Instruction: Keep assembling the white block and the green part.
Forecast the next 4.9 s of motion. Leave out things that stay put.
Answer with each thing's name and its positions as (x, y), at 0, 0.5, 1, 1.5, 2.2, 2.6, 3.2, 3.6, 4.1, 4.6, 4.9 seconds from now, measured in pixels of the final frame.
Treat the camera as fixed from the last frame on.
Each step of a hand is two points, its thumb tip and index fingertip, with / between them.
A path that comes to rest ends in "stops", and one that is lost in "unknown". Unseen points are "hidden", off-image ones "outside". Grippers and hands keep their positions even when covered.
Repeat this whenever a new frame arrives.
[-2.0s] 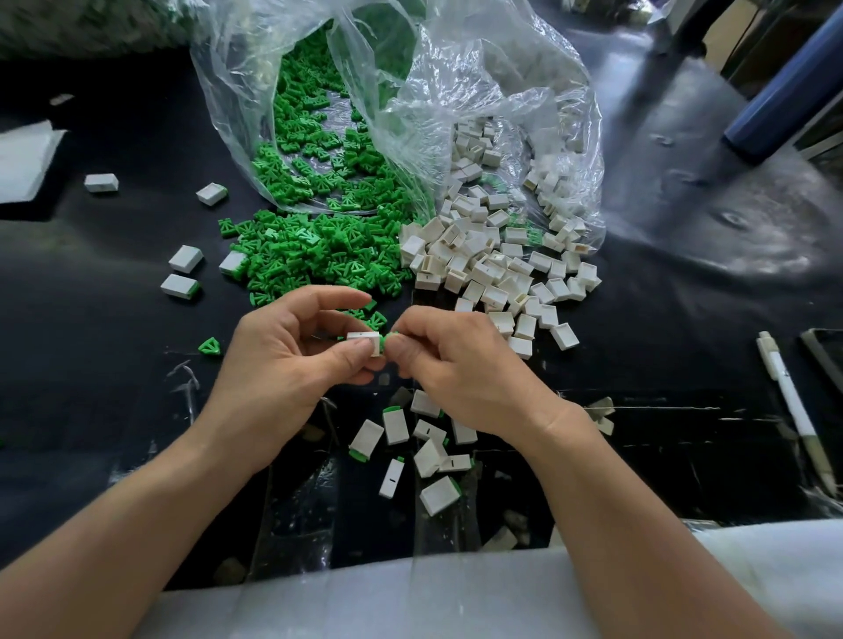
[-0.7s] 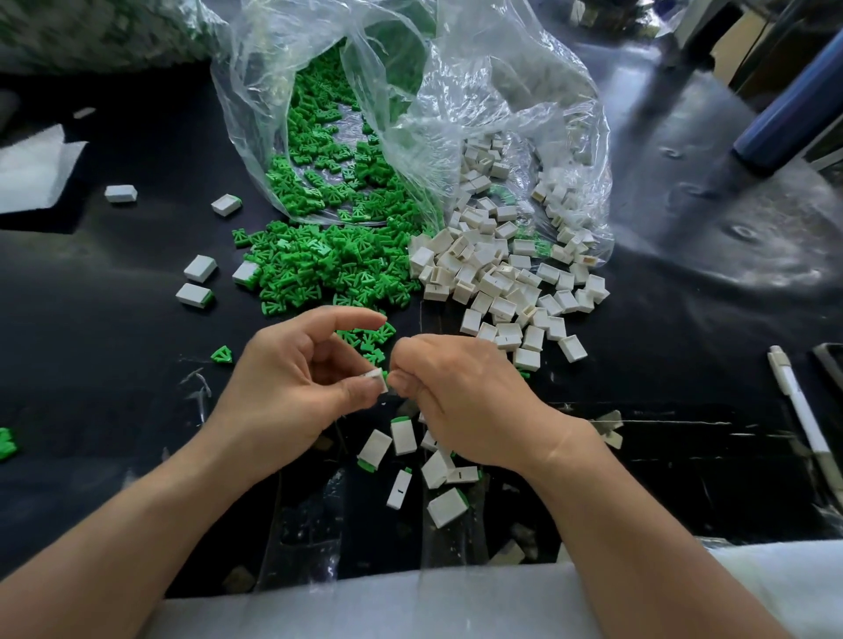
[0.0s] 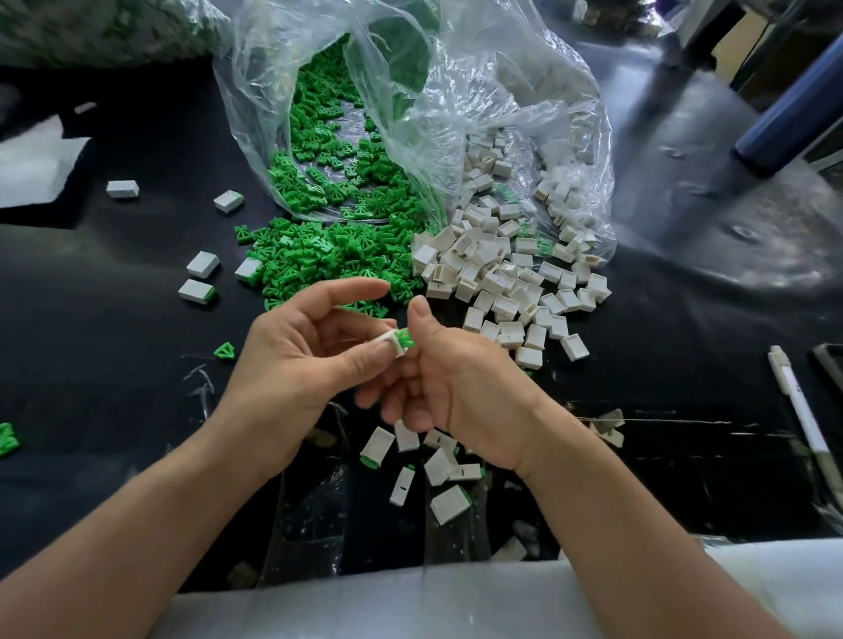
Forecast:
white block: (389, 343) (390, 341) (388, 354) hidden hidden hidden (386, 347) (394, 364) (423, 404) (438, 413) (438, 413)
green plastic clip: (404, 339) (401, 339) hidden hidden hidden hidden (392, 331) (398, 346) (435, 394) (444, 398) (444, 398)
left hand: (397, 351)/(399, 291) (398, 352)/(398, 288) (387, 351)/(396, 295) (396, 357)/(407, 302) (396, 369)/(396, 303) (388, 361)/(394, 304) (384, 340)/(383, 283) (403, 357)/(390, 295) (427, 403)/(427, 335) (397, 351)/(398, 321) (398, 357)/(385, 281)
right hand: (409, 299)/(361, 381) (396, 295)/(368, 374) (380, 317)/(373, 370) (388, 316)/(357, 376) (370, 321)/(379, 379) (372, 323)/(368, 369) (413, 289)/(397, 362) (392, 335)/(390, 341) (426, 306)/(423, 315) (467, 288)/(467, 275) (399, 315)/(401, 303)

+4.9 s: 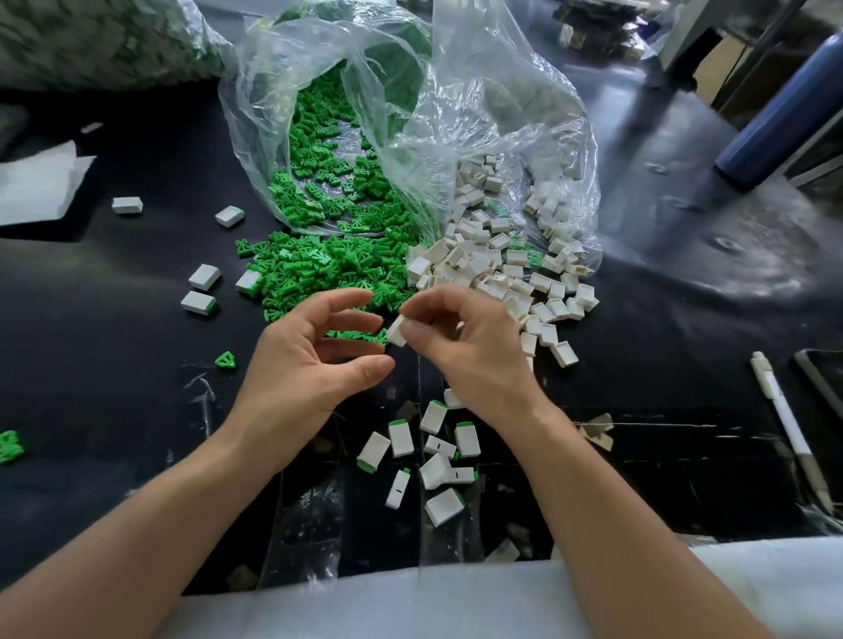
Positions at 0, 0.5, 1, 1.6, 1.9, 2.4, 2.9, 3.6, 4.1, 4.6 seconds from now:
white block: (399, 331) (355, 328) (385, 345) (386, 345) (384, 343) (384, 342) (379, 342) (387, 356) (396, 355) (392, 351)
green plastic clip: hidden hidden (410, 313) (395, 337) (396, 336) (398, 332) (394, 340) (403, 345) (410, 349) (402, 351)
left hand: (393, 362)/(381, 291) (364, 331)/(350, 287) (393, 352)/(390, 309) (395, 347)/(391, 301) (396, 347)/(391, 301) (392, 347)/(391, 299) (394, 348)/(395, 300) (399, 371)/(394, 288) (405, 362)/(405, 296) (397, 359)/(392, 289)
right hand: (395, 324)/(396, 311) (381, 332)/(367, 308) (416, 311)/(404, 303) (398, 335)/(385, 327) (394, 337)/(397, 351) (400, 332)/(401, 352) (395, 327)/(402, 359) (393, 347)/(404, 372) (405, 308)/(368, 370) (396, 309)/(372, 365)

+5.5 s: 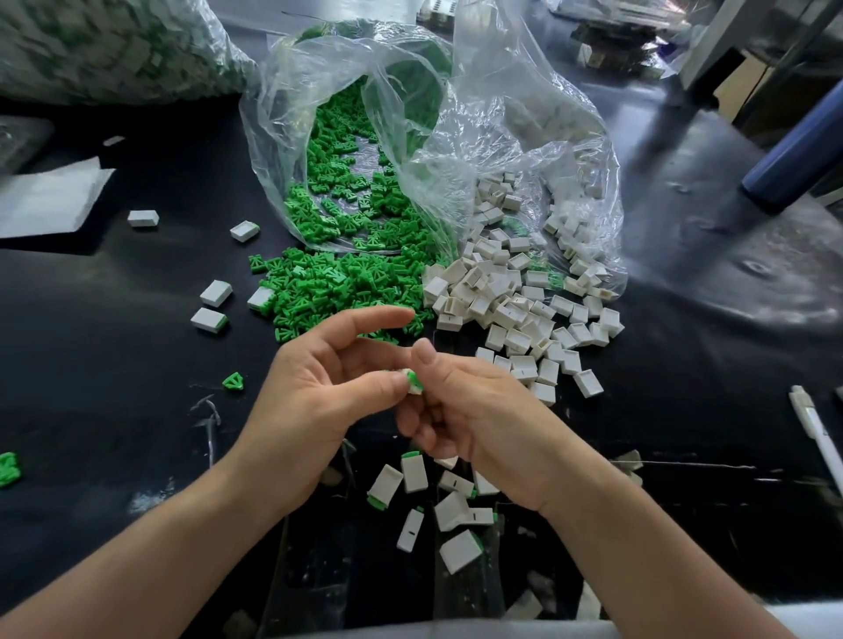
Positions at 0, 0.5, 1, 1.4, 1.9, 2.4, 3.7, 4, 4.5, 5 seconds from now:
white block: (411, 385) hidden hidden hidden (412, 377) (416, 397) (427, 454) stops
green plastic clip: (414, 379) hidden hidden hidden (416, 360) (422, 391) (433, 471) stops
white block: (449, 321) (449, 321) (449, 321) (449, 321) (449, 321) (449, 321) (448, 328) (449, 331) (389, 348) (372, 344)
left hand: (410, 383)/(421, 318) (430, 390)/(421, 323) (404, 385)/(420, 333) (405, 382)/(416, 318) (415, 379)/(409, 312) (435, 411)/(423, 328) (400, 357)/(405, 338) (393, 352)/(400, 333) (400, 365)/(389, 307) (387, 352)/(371, 302)
right hand: (415, 350)/(366, 399) (405, 347)/(371, 387) (394, 348)/(377, 394) (394, 338)/(373, 388) (432, 316)/(432, 360) (429, 337)/(437, 371) (461, 325)/(455, 314) (451, 331)/(441, 303) (387, 362)/(391, 347) (385, 387)/(365, 368)

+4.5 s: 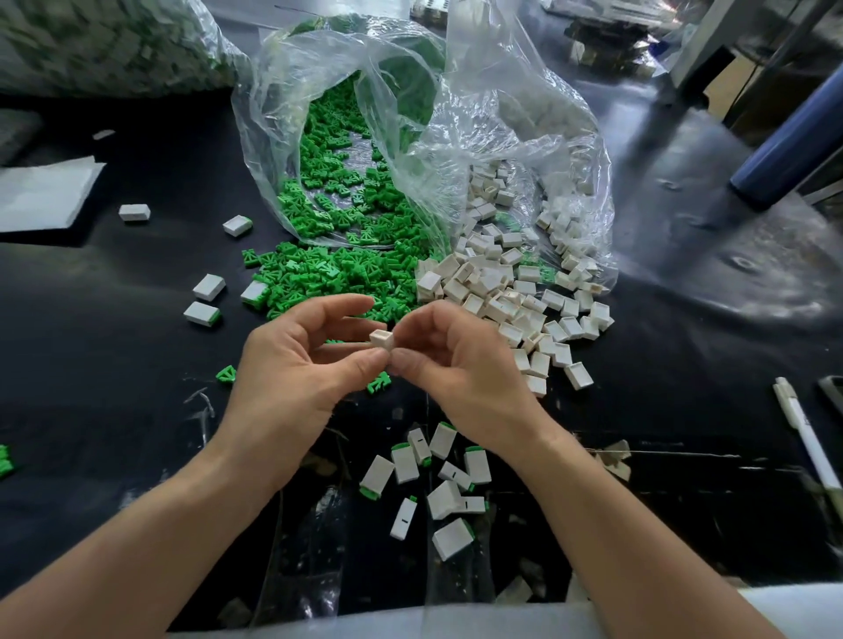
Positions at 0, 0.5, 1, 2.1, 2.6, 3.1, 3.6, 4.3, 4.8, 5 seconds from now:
white block: (382, 340) (365, 336) (382, 349) (389, 365) (392, 395) (403, 368) stops
green plastic clip: hidden hidden hidden (400, 359) (401, 393) (421, 360) (411, 364) (399, 357) stops
left hand: (392, 357)/(381, 299) (380, 344)/(364, 294) (396, 358)/(389, 326) (403, 367)/(396, 326) (402, 403)/(411, 326) (412, 378)/(407, 304) (414, 374)/(402, 298) (397, 362)/(398, 297) (395, 363)/(414, 298) (399, 364)/(415, 295)
right hand: (379, 355)/(384, 339) (378, 380)/(358, 362) (402, 369)/(388, 368) (397, 355)/(396, 377) (402, 384)/(415, 404) (444, 309)/(396, 371) (410, 326)/(386, 389) (404, 327)/(378, 388) (404, 327)/(381, 395) (398, 332)/(348, 397)

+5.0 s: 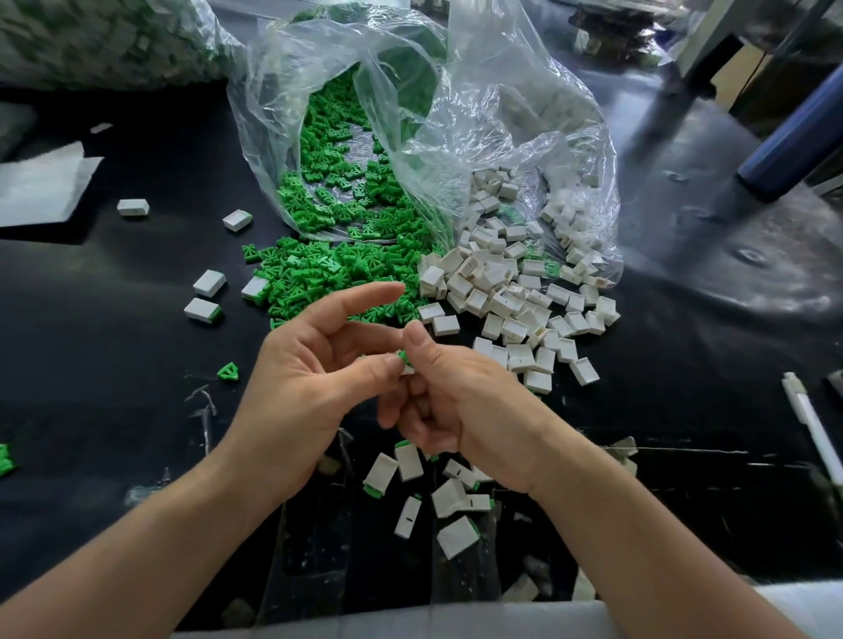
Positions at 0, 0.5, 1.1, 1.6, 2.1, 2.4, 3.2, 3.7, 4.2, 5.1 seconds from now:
white block: (404, 366) (406, 367) (409, 367) (445, 461) stops
green plastic clip: (402, 356) (403, 354) (404, 351) (458, 448) stops
white block: (445, 325) (445, 325) (445, 325) (445, 325) (444, 329) (421, 330) (367, 345) (381, 343) (386, 355) (396, 383)
green plastic clip: hidden hidden hidden hidden (387, 380) (387, 380) (385, 375) (414, 348) (403, 348) (406, 378)
left hand: (403, 361)/(420, 291) (405, 370)/(417, 300) (405, 363)/(412, 295) (452, 419)/(457, 356) (395, 345)/(391, 310) (386, 346)/(385, 303) (383, 352)/(379, 301) (397, 354)/(386, 309) (399, 361)/(392, 318) (410, 398)/(409, 324)
right hand: (402, 329)/(351, 395) (405, 330)/(369, 378) (413, 313)/(379, 400) (458, 308)/(454, 306) (446, 326)/(452, 309) (428, 331)/(432, 314) (380, 362)/(370, 338) (415, 339)/(404, 326) (406, 341)/(395, 330) (411, 375)/(422, 395)

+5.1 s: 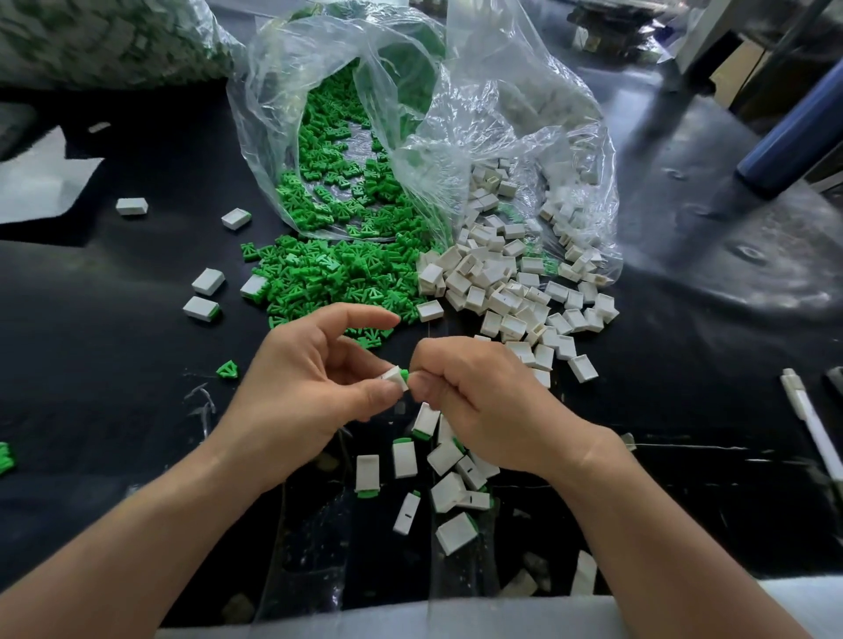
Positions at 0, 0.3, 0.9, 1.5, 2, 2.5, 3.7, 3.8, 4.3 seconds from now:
white block: (394, 379) (394, 399) (405, 370) (404, 356) (410, 362) (400, 364) hidden hidden hidden
green plastic clip: (404, 375) (404, 399) (409, 379) (416, 353) (411, 353) hidden hidden hidden hidden
left hand: (408, 395)/(407, 321) (403, 406)/(419, 328) (421, 388)/(417, 305) (416, 375)/(417, 303) (410, 361)/(413, 298) (407, 367)/(417, 310) (413, 408)/(423, 330) (415, 408)/(422, 329) (401, 380)/(419, 321)
right hand: (409, 372)/(421, 392) (400, 389)/(423, 403) (403, 357)/(427, 388) (415, 313)/(382, 391) (413, 312)/(387, 400) (408, 328)/(388, 394) (381, 332)/(387, 387) (381, 333)/(386, 387) (383, 327)/(388, 397)

